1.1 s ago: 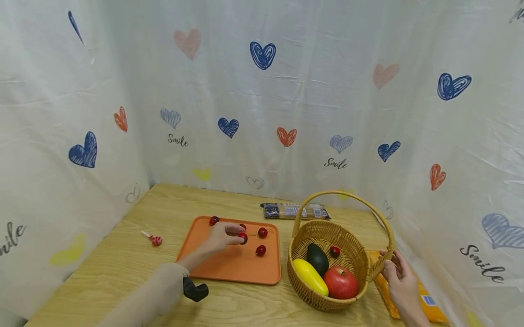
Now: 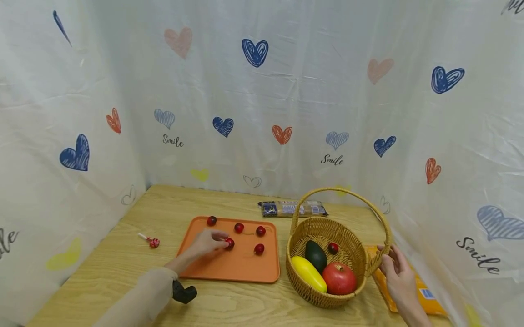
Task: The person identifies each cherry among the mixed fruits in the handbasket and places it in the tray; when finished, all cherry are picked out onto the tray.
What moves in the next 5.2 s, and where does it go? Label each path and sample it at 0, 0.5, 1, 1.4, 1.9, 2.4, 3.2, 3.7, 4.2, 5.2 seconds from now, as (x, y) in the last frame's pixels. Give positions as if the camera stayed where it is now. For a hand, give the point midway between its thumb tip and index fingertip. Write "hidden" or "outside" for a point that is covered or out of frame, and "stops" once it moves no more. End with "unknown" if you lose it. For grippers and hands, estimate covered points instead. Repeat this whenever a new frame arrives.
red cherry: (333, 248) (333, 248) (333, 248) (333, 248) (333, 248) (333, 248) (333, 247) (339, 236) (333, 234) (261, 235)
left hand: (225, 243) (238, 231) (299, 235) (322, 240) (341, 240) (336, 232) (333, 248) (339, 238) (332, 236) (257, 235)

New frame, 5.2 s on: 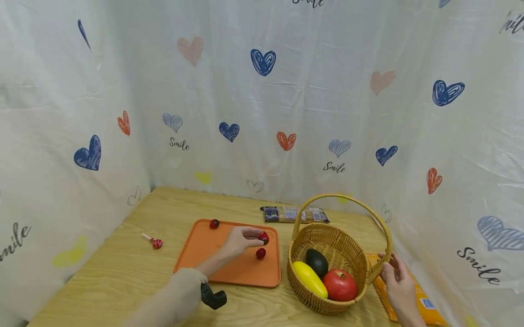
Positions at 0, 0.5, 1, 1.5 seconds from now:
red cherry: (264, 239) (208, 238) (205, 244) (205, 245)
left hand: (260, 239) (203, 239) (200, 245) (198, 238)

